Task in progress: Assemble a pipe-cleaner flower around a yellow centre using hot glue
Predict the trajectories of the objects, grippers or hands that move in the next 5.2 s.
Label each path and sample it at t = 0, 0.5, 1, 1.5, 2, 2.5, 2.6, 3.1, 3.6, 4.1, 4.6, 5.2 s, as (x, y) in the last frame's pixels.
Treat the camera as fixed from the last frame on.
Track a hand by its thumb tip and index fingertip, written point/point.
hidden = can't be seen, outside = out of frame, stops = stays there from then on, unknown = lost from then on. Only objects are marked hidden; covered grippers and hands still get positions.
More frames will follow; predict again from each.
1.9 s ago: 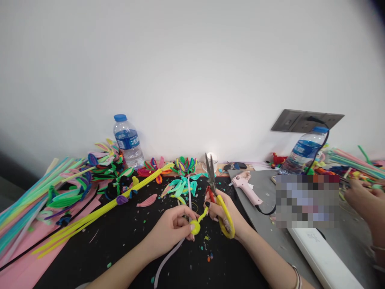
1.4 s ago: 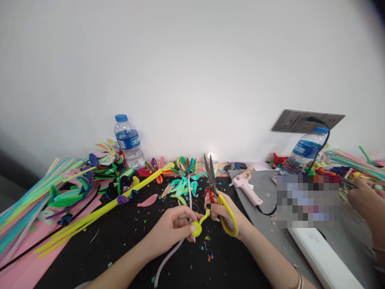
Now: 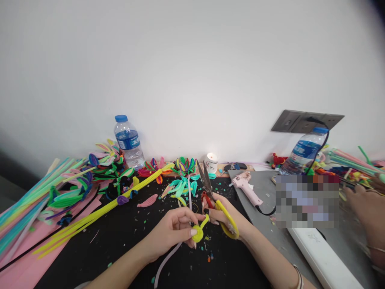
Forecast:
coiled yellow pipe cleaner: (198, 234) (189, 212) (185, 207) (185, 205) (186, 208) (187, 209) (187, 209) (187, 209) (186, 209) (186, 208) (188, 211) (192, 217)
scissors with red and yellow handles: (212, 198) (219, 194) (210, 198) (210, 196) (210, 197) (210, 197) (210, 197) (210, 198) (210, 198) (210, 198) (218, 189) (214, 193)
left hand: (198, 231)/(197, 227) (191, 210)/(188, 209) (187, 205)/(184, 204) (186, 204)/(184, 202) (187, 207)/(185, 205) (188, 208)/(186, 206) (188, 208)/(186, 206) (187, 208)/(186, 205) (187, 207)/(186, 205) (187, 208)/(186, 206) (189, 210)/(188, 209) (193, 215)/(193, 215)
right hand: (204, 213)/(207, 207) (211, 199)/(219, 196) (209, 207)/(213, 197) (209, 206)/(213, 197) (210, 206)/(212, 195) (212, 205)/(212, 193) (212, 205)/(212, 193) (210, 206)/(212, 196) (212, 205)/(214, 199) (212, 204)/(215, 201) (219, 195)/(223, 194) (219, 196)/(222, 196)

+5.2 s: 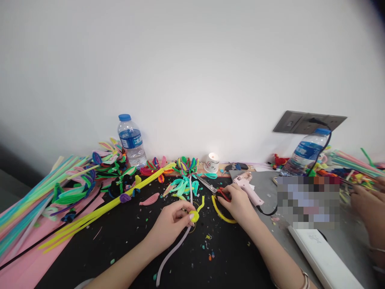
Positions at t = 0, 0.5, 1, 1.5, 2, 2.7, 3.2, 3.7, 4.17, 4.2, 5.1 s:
coiled yellow pipe cleaner: (194, 216) (197, 221) (194, 214) (193, 210) (190, 206) (189, 204) (188, 203) (187, 203) (188, 203) (188, 203) (190, 206)
scissors with red and yellow handles: (215, 193) (207, 185) stops
pink hot glue gun: (245, 183) (245, 183) (243, 181) (244, 181) (248, 173) (224, 197) stops
left hand: (195, 214)/(195, 213) (199, 221)/(200, 219) (194, 213)/(194, 210) (194, 210)/(193, 206) (191, 205)/(189, 202) (189, 203)/(187, 198) (189, 203)/(186, 198) (188, 202)/(186, 197) (188, 203)/(186, 197) (188, 203)/(186, 197) (189, 204)/(187, 202)
right hand: (220, 196)/(223, 195) (208, 206)/(210, 213) (243, 185)/(249, 176) (248, 193)/(251, 185) (246, 182)/(250, 172) (218, 203)/(216, 208) (220, 203)/(217, 208) (219, 204)/(217, 210) (220, 203)/(218, 207) stops

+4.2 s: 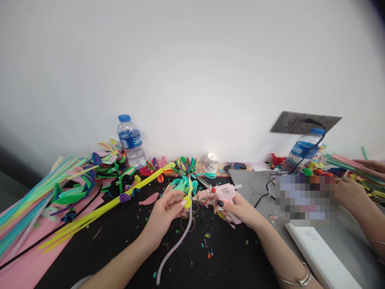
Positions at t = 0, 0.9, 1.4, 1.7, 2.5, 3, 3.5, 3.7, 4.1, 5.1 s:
coiled yellow pipe cleaner: (187, 201) (189, 205) (190, 205) (189, 206) (189, 205) (193, 214) (194, 215) (192, 211) (188, 206) (189, 204)
pink hot glue gun: (223, 194) (224, 194) (225, 193) (225, 192) (239, 178) (242, 182) stops
left hand: (188, 202)/(185, 196) (189, 203)/(186, 201) (189, 203)/(187, 201) (189, 204)/(186, 201) (189, 202)/(185, 200) (195, 212)/(192, 208) (195, 214)/(193, 210) (193, 210)/(190, 205) (190, 204)/(186, 200) (188, 203)/(185, 199)
right hand: (219, 201)/(217, 206) (219, 201)/(217, 206) (220, 199)/(219, 204) (220, 199)/(219, 205) (243, 186)/(246, 181) (224, 188)/(221, 187) (208, 202)/(212, 212) (207, 203)/(210, 213) (203, 208)/(203, 216) (198, 212)/(201, 221)

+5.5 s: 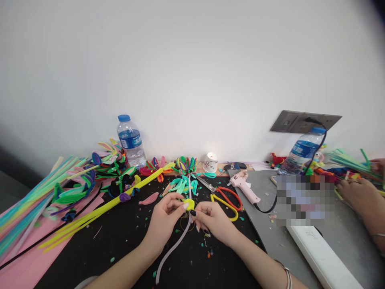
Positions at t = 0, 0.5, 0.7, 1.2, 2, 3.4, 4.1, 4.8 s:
left hand: (188, 203)/(184, 199) (190, 206)/(186, 200) (191, 207)/(187, 201) (192, 208)/(192, 198) (188, 202)/(186, 197) (178, 195)/(180, 192) stops
right hand: (192, 210)/(196, 221) (191, 211)/(193, 221) (192, 209)/(196, 219) (198, 204)/(200, 209) (196, 208)/(201, 214) (195, 213)/(201, 217) stops

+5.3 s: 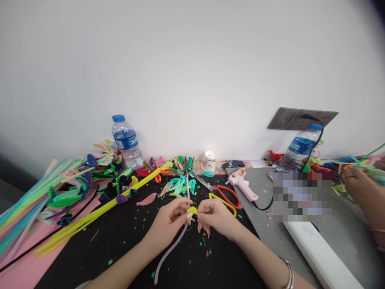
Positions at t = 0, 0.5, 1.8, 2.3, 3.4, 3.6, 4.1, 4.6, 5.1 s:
coiled yellow pipe cleaner: (192, 213) (192, 212) (192, 211) (190, 209) (192, 214) (194, 221) (187, 206) (186, 206) (183, 201)
pink hot glue gun: (239, 180) (239, 180) (239, 180) (239, 180) (239, 180) (239, 180) (239, 178) (244, 172) (220, 191)
left hand: (192, 213)/(194, 205) (192, 213)/(192, 209) (191, 210)/(189, 207) (189, 208)/(188, 201) (192, 212)/(192, 210) (196, 219)/(195, 217) (187, 204)/(186, 202) (186, 204)/(185, 204) (182, 199)/(182, 198)
right hand: (194, 215)/(198, 220) (193, 215)/(198, 219) (193, 215)/(197, 218) (193, 211)/(197, 213) (201, 199)/(204, 207) (199, 201)/(203, 209) (241, 186)/(247, 178) (242, 179)/(246, 172) (215, 199)/(214, 200)

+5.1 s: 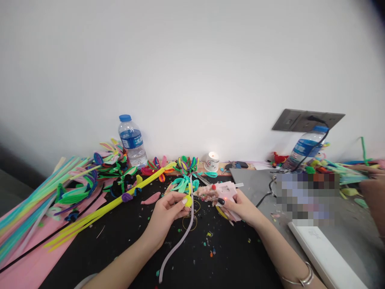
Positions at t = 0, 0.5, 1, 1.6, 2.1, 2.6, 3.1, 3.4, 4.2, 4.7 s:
right hand: (220, 200)/(218, 201) (217, 201)/(221, 210) (217, 200)/(221, 209) (218, 200)/(222, 210) (217, 200)/(221, 210) (218, 199)/(221, 208) (220, 197)/(221, 203) (221, 194)/(224, 201) (217, 201)/(218, 205) (222, 195)/(221, 200)

